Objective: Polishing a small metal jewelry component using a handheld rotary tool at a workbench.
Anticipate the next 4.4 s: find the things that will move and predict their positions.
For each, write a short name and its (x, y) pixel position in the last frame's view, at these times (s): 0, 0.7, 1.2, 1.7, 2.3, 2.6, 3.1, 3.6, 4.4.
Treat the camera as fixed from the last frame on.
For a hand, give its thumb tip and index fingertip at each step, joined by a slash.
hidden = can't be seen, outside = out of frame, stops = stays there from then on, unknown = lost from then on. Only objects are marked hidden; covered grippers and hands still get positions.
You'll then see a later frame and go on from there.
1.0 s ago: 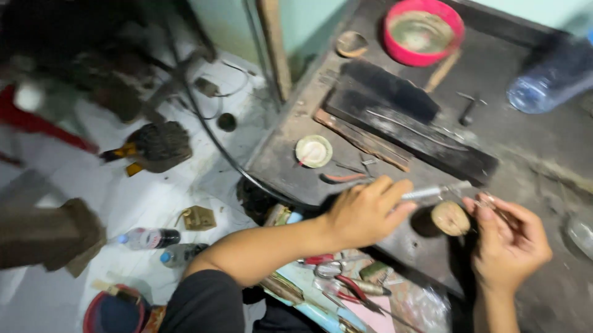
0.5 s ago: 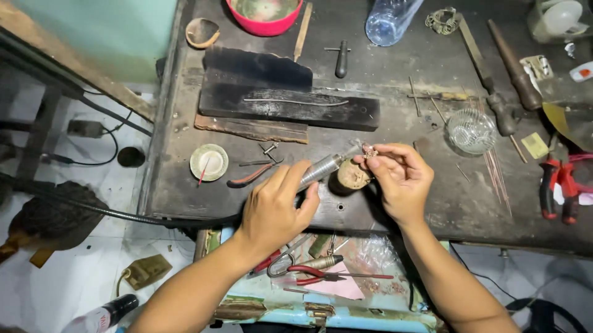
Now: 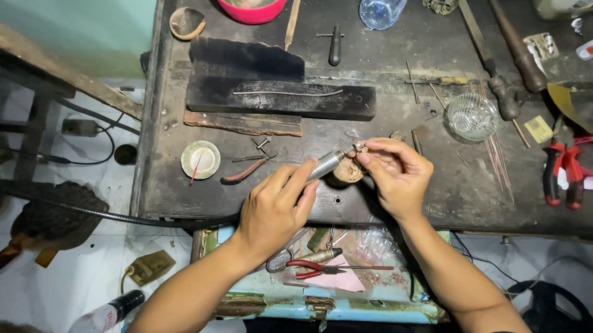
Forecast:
left hand: (313, 183)/(315, 164) (311, 183)/(313, 166) (311, 184)/(313, 166) (313, 185)/(314, 167) (314, 184)/(315, 165) (317, 184)/(317, 165) (322, 176)/(317, 156) stops

